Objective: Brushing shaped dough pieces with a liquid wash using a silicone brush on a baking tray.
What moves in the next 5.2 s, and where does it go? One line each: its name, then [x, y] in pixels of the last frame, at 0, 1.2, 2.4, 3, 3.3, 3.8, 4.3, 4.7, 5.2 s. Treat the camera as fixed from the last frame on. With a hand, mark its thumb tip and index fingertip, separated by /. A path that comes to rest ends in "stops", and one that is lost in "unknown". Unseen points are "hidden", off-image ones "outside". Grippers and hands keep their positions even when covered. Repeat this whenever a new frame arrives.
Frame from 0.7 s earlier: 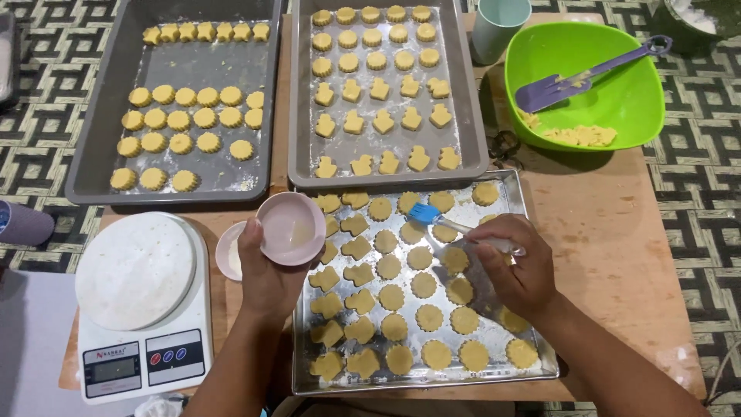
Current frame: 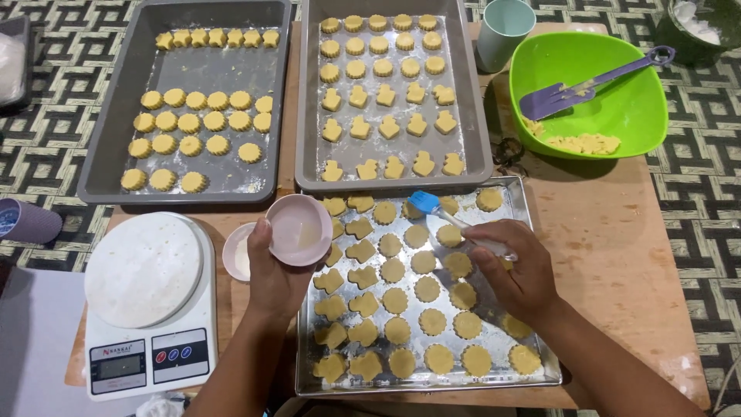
small pink bowl of liquid wash: [298, 229] [344, 261] [346, 263] [342, 260] [341, 259] [340, 259] [344, 262] stops
blue silicone brush with clear handle: [460, 224] [446, 303] [436, 298] [438, 299] [437, 299] [437, 298] [433, 297] [431, 296] [432, 303]
left hand: [255, 219]/[302, 205] [328, 255]/[358, 232] [328, 254]/[362, 234] [319, 248]/[355, 229] [319, 247]/[355, 230] [316, 245]/[354, 230] [326, 249]/[365, 239] stops
right hand: [483, 247]/[469, 236] [487, 354]/[474, 325] [465, 341]/[461, 319] [468, 343]/[462, 323] [468, 343]/[462, 323] [469, 344]/[464, 323] [461, 344]/[459, 325] [450, 340]/[449, 323] [451, 348]/[452, 327]

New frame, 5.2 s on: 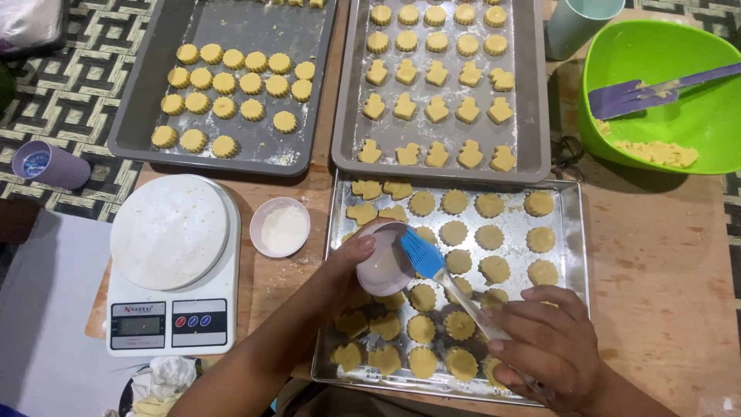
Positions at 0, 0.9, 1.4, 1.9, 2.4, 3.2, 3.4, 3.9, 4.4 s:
small pink bowl of liquid wash: [386, 258] [372, 244] [368, 250] [444, 263] [646, 244] [629, 254] stops
blue silicone brush with clear handle: [472, 309] [655, 264] [578, 264] [580, 270] [710, 297] [628, 259] [623, 247] [639, 262] [639, 262]
left hand: [373, 243]/[409, 230] [348, 224]/[385, 221] [329, 236]/[384, 230] [426, 227]/[449, 237] [638, 215]/[631, 233] [617, 219]/[602, 163] [433, 154]/[518, 167] [274, 324]/[244, 224] [311, 348]/[288, 283]
right hand: [492, 364]/[497, 341] [739, 327]/[725, 300] [632, 304]/[627, 290] [618, 313]/[613, 286] [732, 322]/[715, 302] [665, 299]/[668, 273] [659, 295]/[663, 262] [716, 298]/outside [740, 322]/outside

